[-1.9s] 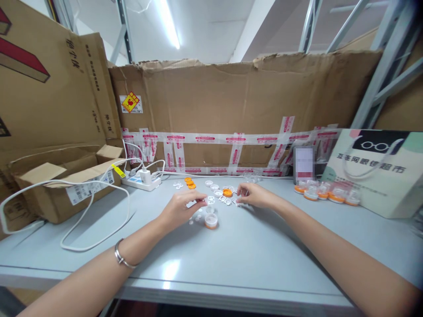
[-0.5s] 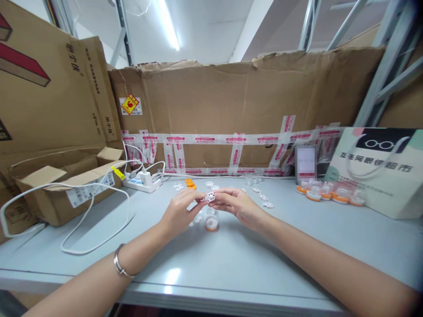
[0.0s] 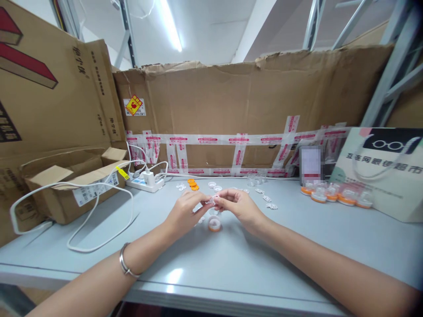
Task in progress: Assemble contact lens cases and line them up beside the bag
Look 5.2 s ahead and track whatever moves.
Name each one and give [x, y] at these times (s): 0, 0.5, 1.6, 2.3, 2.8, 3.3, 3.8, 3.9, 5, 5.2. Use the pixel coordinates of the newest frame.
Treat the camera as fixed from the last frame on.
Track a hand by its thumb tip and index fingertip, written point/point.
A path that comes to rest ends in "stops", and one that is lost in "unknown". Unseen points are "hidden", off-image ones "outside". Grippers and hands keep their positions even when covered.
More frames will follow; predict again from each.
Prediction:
white round lens holder: [213, 202] [214, 200] [212, 202] [211, 202] [211, 204] [213, 204] [213, 203] [213, 202] [214, 214] [214, 214]
left hand: [212, 205]/[212, 203] [215, 205]/[216, 213] [211, 207]/[210, 212] [207, 207]/[205, 211] [207, 208]/[205, 212] [206, 209]/[207, 213] [207, 208]/[205, 212] [206, 208]/[205, 212] [215, 231]/[211, 219] [214, 229]/[209, 220]
right hand: [213, 198]/[213, 200] [215, 199]/[211, 197] [219, 196]/[217, 195] [214, 200]/[208, 196] [214, 200]/[208, 198] [209, 206]/[206, 200] [210, 203]/[213, 198] [210, 203]/[211, 199] [215, 215]/[214, 211] [215, 216]/[213, 213]

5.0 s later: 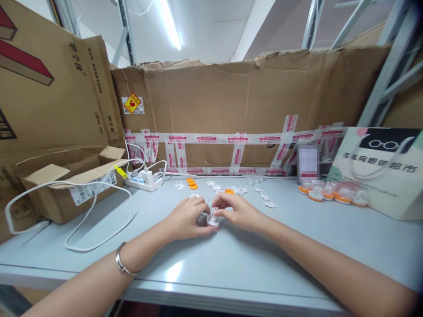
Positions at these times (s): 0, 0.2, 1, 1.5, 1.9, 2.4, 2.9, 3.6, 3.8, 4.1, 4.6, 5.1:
orange-based contact lens case: [213, 222] [213, 221] [213, 220] [212, 220] [209, 220] [211, 220] [210, 218] [210, 221] [209, 221] [207, 221] [204, 204] [206, 209]
clear plastic cap: [251, 181] [251, 181] [251, 181] [251, 181] [251, 181] [251, 182] [208, 202] [206, 212] [205, 213] [206, 213] [207, 197] [207, 202]
left hand: [214, 229]/[210, 217] [214, 227]/[209, 218] [216, 227]/[210, 220] [216, 227]/[210, 219] [213, 228]/[208, 219] [214, 227]/[211, 218] [214, 226]/[210, 217] [214, 229]/[207, 220] [213, 228]/[205, 221] [211, 228]/[203, 222] [211, 209]/[210, 203] [210, 211]/[212, 214]
right hand: [215, 214]/[213, 209] [215, 214]/[213, 212] [214, 218]/[216, 220] [212, 219]/[214, 219] [243, 176]/[240, 172] [249, 183]/[247, 180] [213, 202]/[210, 196] [208, 218]/[211, 214] [210, 219]/[209, 215] [209, 220]/[212, 216] [215, 194]/[218, 195] [212, 198]/[209, 194]

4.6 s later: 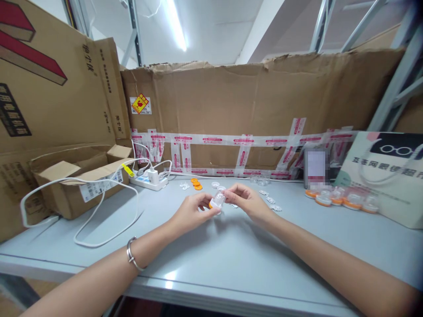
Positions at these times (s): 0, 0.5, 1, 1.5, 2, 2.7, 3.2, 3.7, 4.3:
orange-based contact lens case: [215, 205] [217, 210] [219, 209] [218, 206] [216, 205] [298, 177] [322, 190] [349, 204] [349, 204]
clear plastic cap: [219, 198] [220, 203] [224, 202] [220, 197] [222, 198] [298, 172] hidden hidden hidden
left hand: [221, 210]/[219, 205] [221, 212]/[222, 215] [223, 210]/[223, 213] [221, 207]/[219, 206] [222, 210]/[219, 206] [218, 200]/[219, 198] [216, 199]/[218, 201] [191, 179]/[194, 180] [187, 196]/[192, 190]
right hand: [225, 195]/[228, 197] [223, 200]/[219, 196] [225, 191]/[223, 199] [222, 197]/[220, 201] [219, 202]/[217, 198] [293, 179]/[296, 177] unknown

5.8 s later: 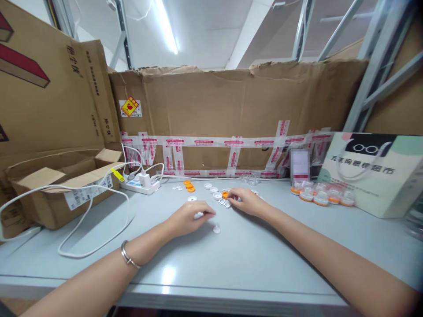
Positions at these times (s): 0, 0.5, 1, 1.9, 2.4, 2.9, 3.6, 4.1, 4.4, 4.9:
left hand: [212, 215]/[215, 217] [175, 193]/[182, 184] [173, 191]/[180, 189] [180, 195]/[185, 193] [181, 194]/[185, 193] [182, 194]/[186, 193] [182, 193]/[186, 192] [183, 192]/[186, 191] [180, 186]/[183, 187] [181, 188]/[175, 198]
right hand: [230, 199]/[229, 202] [231, 201]/[230, 205] [230, 202]/[232, 206] [230, 203]/[233, 206] [229, 201]/[234, 207] [229, 200]/[234, 206] [268, 164]/[263, 171] [270, 164]/[267, 172] [257, 171]/[268, 185] [244, 183]/[258, 193]

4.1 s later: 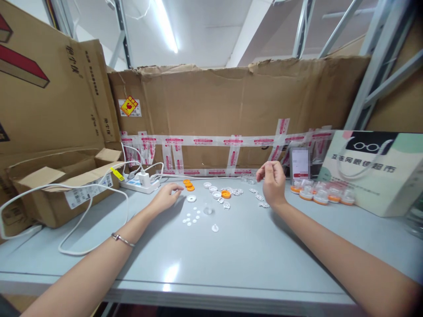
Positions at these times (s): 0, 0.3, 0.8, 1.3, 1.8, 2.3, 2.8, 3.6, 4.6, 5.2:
tiny white gear: hidden hidden hidden hidden hidden hidden hidden hidden [173, 205] [171, 195]
left hand: [181, 191]/[184, 190] [178, 184]/[182, 186] [179, 187]/[173, 197] [186, 198]/[191, 199] [177, 189]/[180, 191] [166, 186]/[169, 189] [164, 186]/[165, 189] [164, 205]/[165, 204] [171, 204]/[170, 206] [173, 197]/[171, 199]
right hand: [267, 163]/[264, 170] [255, 169]/[266, 183] [241, 182]/[255, 192] [239, 184]/[252, 193] [235, 188]/[248, 195] [219, 230]/[215, 223] [217, 226]/[216, 229] [223, 225]/[220, 225] [221, 222]/[219, 224] [219, 225]/[217, 224]

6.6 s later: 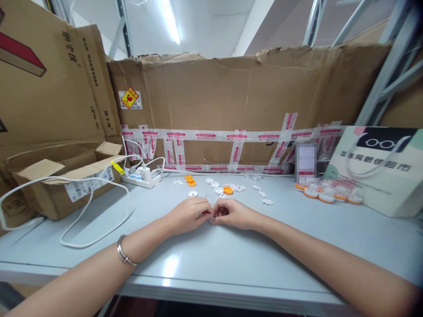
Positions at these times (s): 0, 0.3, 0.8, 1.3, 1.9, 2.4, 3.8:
left hand: [211, 215]/[212, 219] [212, 218]/[213, 222] [212, 217]/[212, 220] [211, 221]/[212, 222] [207, 221]/[212, 222] [204, 223]/[209, 228] [186, 221]/[188, 217]

